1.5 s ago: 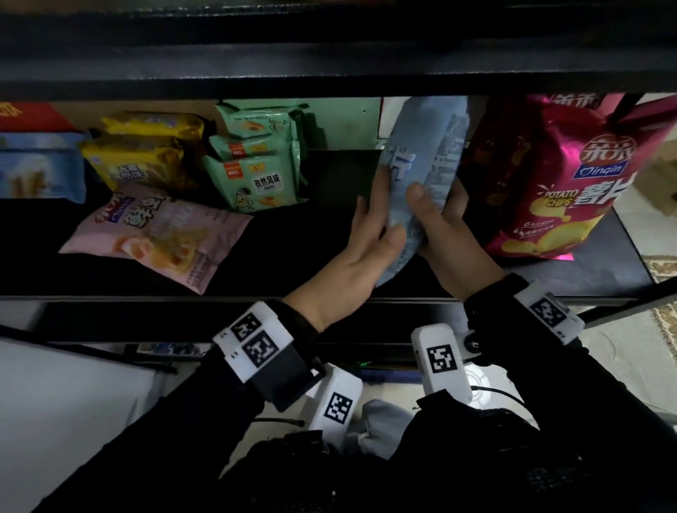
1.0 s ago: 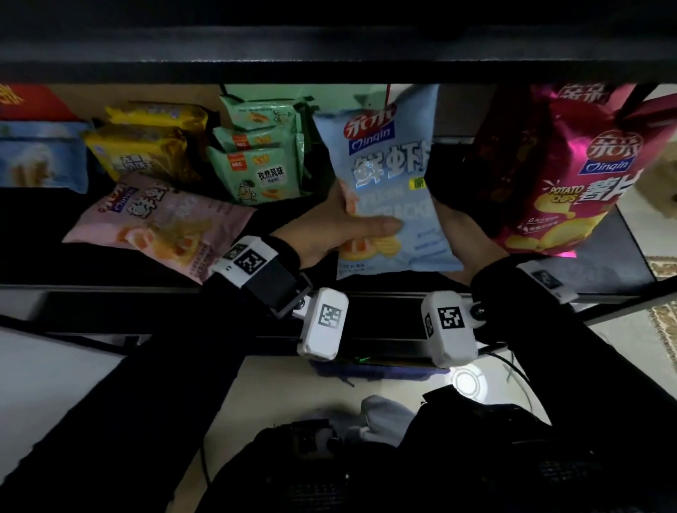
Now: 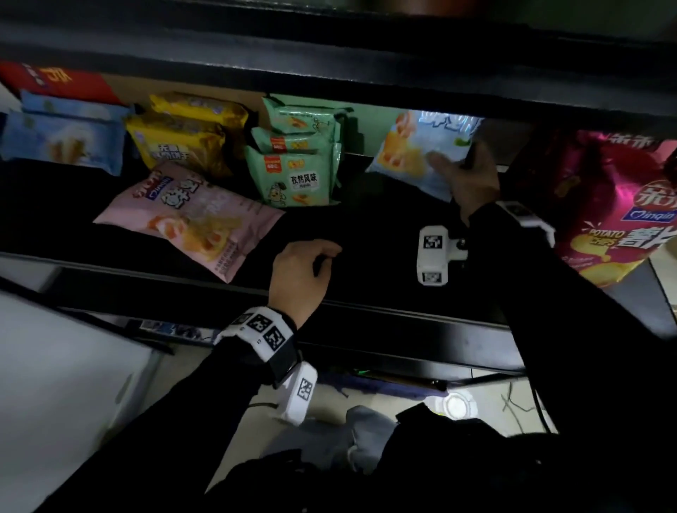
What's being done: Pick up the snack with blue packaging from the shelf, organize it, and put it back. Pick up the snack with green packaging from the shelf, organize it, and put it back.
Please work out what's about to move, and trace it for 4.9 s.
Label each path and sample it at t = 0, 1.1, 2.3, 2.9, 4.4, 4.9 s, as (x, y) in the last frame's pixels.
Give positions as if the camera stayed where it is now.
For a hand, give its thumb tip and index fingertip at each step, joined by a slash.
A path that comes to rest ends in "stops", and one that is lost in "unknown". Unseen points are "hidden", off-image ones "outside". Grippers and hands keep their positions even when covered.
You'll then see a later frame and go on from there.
pink prawn cracker bag: (190, 217) (197, 217) (417, 170) (417, 182) stops
green cracker packet 1: (294, 178) (294, 178) (294, 178) (294, 178) (247, 175) (236, 172)
left hand: (325, 258)/(337, 249) (186, 215)/(140, 231) (418, 182)/(407, 164) (326, 171)/(326, 165) (231, 171)/(224, 174) (235, 179)/(250, 156)
right hand: (429, 159)/(445, 149) (430, 272)/(427, 258) (443, 281)/(444, 263) (433, 265)/(427, 254) (297, 182)/(305, 180) (308, 174)/(303, 150)

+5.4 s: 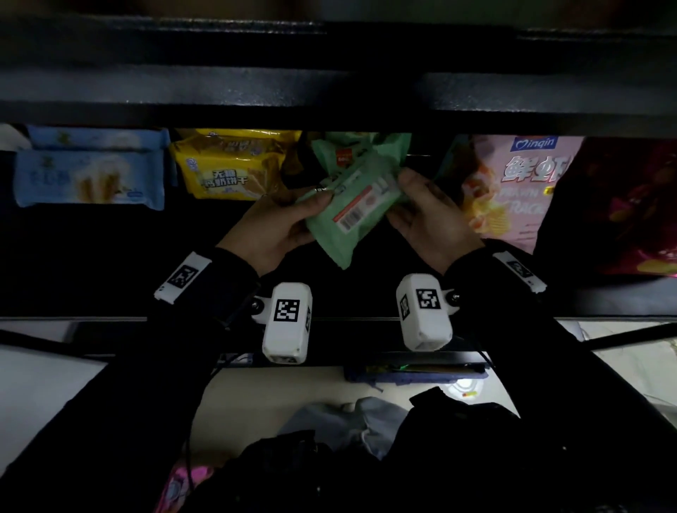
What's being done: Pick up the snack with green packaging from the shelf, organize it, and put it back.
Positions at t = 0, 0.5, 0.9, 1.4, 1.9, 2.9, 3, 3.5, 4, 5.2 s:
green cracker packet 1: (354, 206) (355, 208) (359, 210) (354, 205) (350, 231) (203, 239) (173, 255) (156, 256) stops
green cracker packet 2: (354, 151) (354, 151) (354, 151) (354, 151) (354, 151) (354, 151) (354, 151) (364, 167) (373, 192) (364, 213)
left hand: (328, 194)/(334, 189) (335, 214)/(341, 184) (333, 188)/(340, 178) (339, 190)/(359, 188) (332, 214)/(321, 172) (177, 229)/(184, 230) (150, 239)/(153, 247) (136, 226)/(118, 210) (334, 223)/(316, 213) (316, 212)/(311, 219)
right hand: (397, 175)/(393, 170) (370, 204)/(357, 181) (381, 181)/(364, 180) (372, 191)/(350, 181) (369, 234)/(358, 192) (374, 229)/(375, 214) (372, 233)/(374, 217) (372, 179)/(407, 155) (370, 193)/(391, 176) (411, 181)/(383, 195)

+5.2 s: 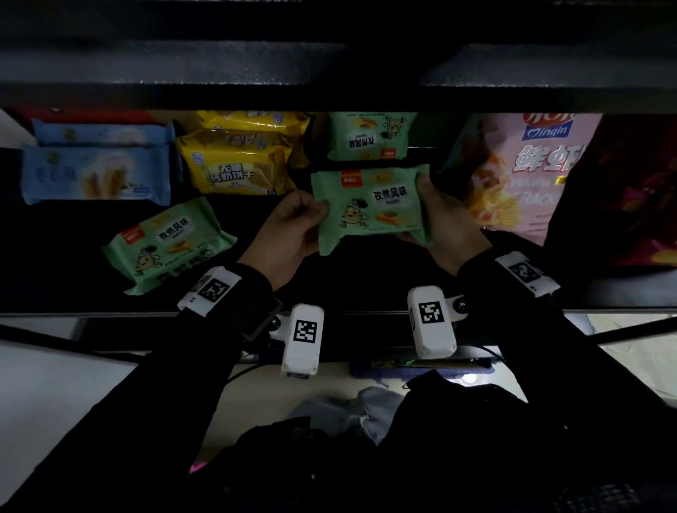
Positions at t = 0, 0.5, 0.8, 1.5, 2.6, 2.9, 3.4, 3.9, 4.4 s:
green cracker packet 2: (372, 205) (377, 194) (388, 192) (359, 197) (369, 202) (356, 206) (359, 209) (344, 217) (285, 227)
left hand: (324, 205)/(319, 211) (336, 199)/(339, 180) (322, 209)/(331, 184) (342, 227)/(346, 197) (318, 200)/(317, 184) (340, 232)/(333, 203) (314, 246)/(302, 190) (330, 215)/(312, 196) (262, 226)/(238, 213)
right hand: (420, 172)/(391, 187) (420, 177)/(389, 174) (422, 165)/(398, 166) (370, 211)/(365, 188) (400, 184)/(398, 175) (396, 195)/(412, 194) (386, 215)/(379, 185) (343, 254)/(338, 229) (383, 225)/(378, 218)

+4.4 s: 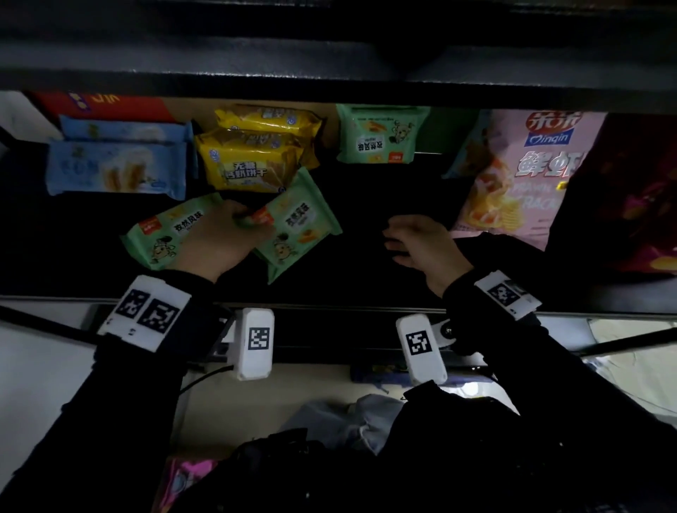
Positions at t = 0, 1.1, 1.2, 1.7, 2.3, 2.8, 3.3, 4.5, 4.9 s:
green cracker packet 2: (295, 222) (275, 215) stops
green cracker packet 3: (381, 134) (397, 166) (403, 162) (396, 217) (415, 203) (436, 193) (411, 185) (85, 210) outside
left hand: (273, 222)/(250, 209) (388, 166)/(367, 146) (398, 154)/(379, 131) (389, 222)/(388, 214) (395, 217)/(392, 177) (388, 184)/(408, 161) (397, 186)/(391, 157) (72, 210)/(86, 199) outside
right hand: (388, 225)/(384, 219) (400, 259)/(394, 236) (403, 240)/(409, 214) (402, 204)/(390, 215) (398, 230)/(401, 191) (437, 199)/(445, 172) (423, 207)/(420, 157) (345, 247)/(357, 218) (351, 250)/(364, 223)

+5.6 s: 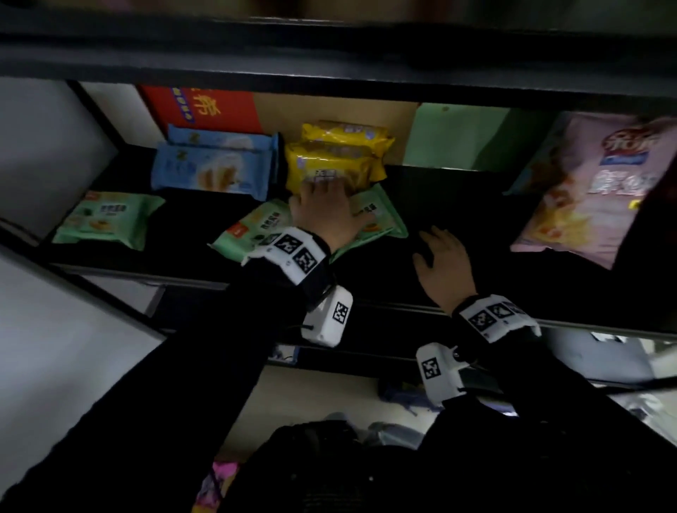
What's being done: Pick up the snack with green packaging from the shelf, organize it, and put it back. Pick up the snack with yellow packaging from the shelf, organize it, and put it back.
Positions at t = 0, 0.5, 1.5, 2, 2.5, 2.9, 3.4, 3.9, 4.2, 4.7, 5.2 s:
green cracker packet 1: (252, 231) (252, 231) (252, 231) (280, 228) (329, 220) (456, 177) (450, 178) stops
green cracker packet 2: (368, 219) (417, 242) (448, 160) (452, 148) stops
yellow biscuit packet: (328, 169) (328, 169) (328, 169) (328, 169) (328, 169) (328, 169) (328, 169) (328, 169) (333, 175) (337, 192) (339, 184)
left hand: (372, 210)/(340, 182) (408, 240)/(381, 188) (429, 163)/(413, 164) (249, 226)/(224, 221) (312, 223)/(280, 211) (447, 173)/(426, 168) (439, 170)/(410, 160) (314, 186)/(302, 177) (318, 192)/(310, 173) (322, 193)/(325, 192) (314, 196)/(329, 200)
right hand: (416, 252)/(421, 229) (449, 233)/(443, 233) (487, 270)/(477, 257) (464, 265)/(456, 251) (466, 267)/(460, 251) (492, 282)/(487, 266) (492, 281)/(485, 265) (391, 219)/(390, 206) (349, 199)/(371, 179) (378, 174)/(367, 181) (361, 171)/(346, 174)

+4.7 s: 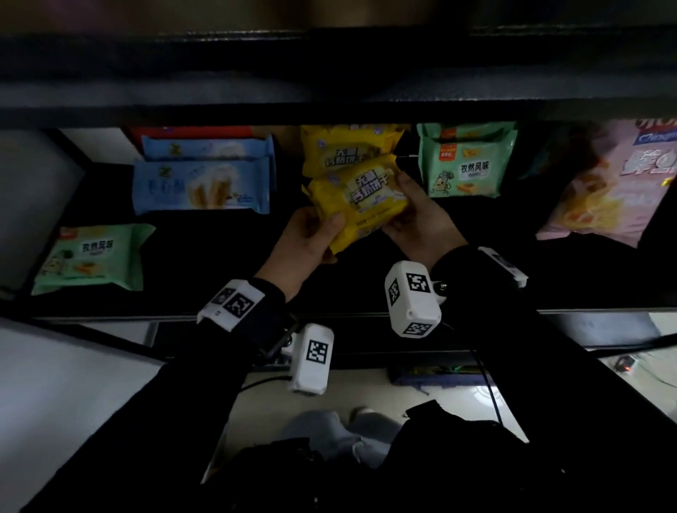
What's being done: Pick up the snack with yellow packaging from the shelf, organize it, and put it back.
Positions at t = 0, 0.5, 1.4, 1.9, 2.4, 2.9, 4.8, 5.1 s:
yellow biscuit packet: (358, 201) (361, 192) (369, 197) (376, 206) (370, 202) (360, 199) (48, 235) (45, 225)
left hand: (346, 206)/(340, 200) (336, 210)/(350, 212) (325, 205)/(348, 222) (366, 218)/(342, 195) (343, 188)/(355, 181) (330, 162)/(335, 154) (6, 256)/(23, 280) outside
right hand: (396, 174)/(381, 180) (378, 173)/(358, 176) (384, 171)/(359, 178) (378, 176)/(358, 192) (374, 175)/(348, 185) (361, 199)/(357, 162) (331, 233)/(318, 234) (333, 234)/(320, 236)

